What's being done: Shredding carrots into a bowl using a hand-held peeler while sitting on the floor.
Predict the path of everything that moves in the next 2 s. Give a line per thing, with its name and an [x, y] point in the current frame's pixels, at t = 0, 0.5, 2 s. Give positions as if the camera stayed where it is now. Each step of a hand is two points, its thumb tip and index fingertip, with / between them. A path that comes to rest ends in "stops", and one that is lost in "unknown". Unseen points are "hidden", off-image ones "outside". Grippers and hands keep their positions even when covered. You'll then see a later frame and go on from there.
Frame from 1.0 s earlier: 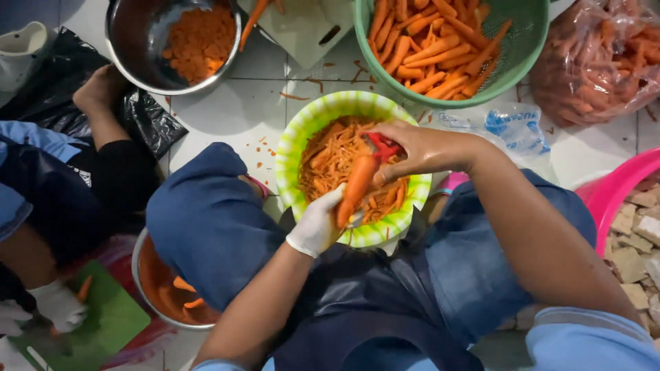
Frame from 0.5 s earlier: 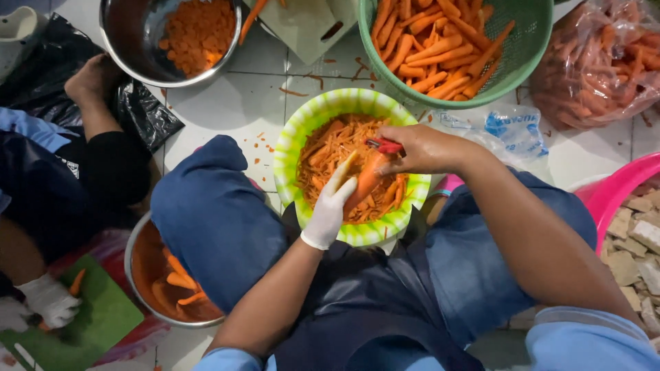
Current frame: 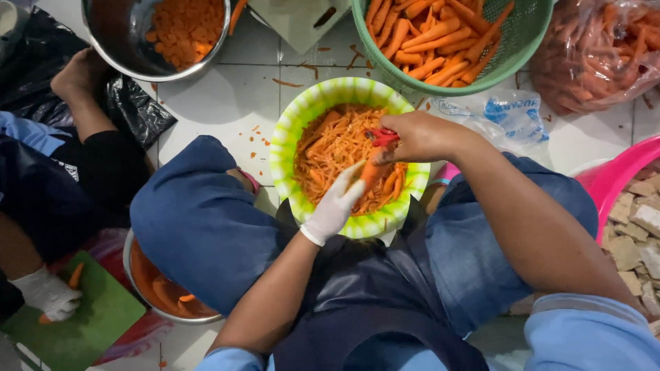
whole orange carrot: [369, 175] [357, 167] [354, 181]
red hand-held peeler: [384, 137] [386, 130] [368, 133]
left hand: [366, 187]/[364, 167] [350, 171]/[358, 177] [363, 194]/[358, 194]
right hand: [378, 166]/[388, 141] [384, 139]/[375, 101] [339, 165]/[356, 149]

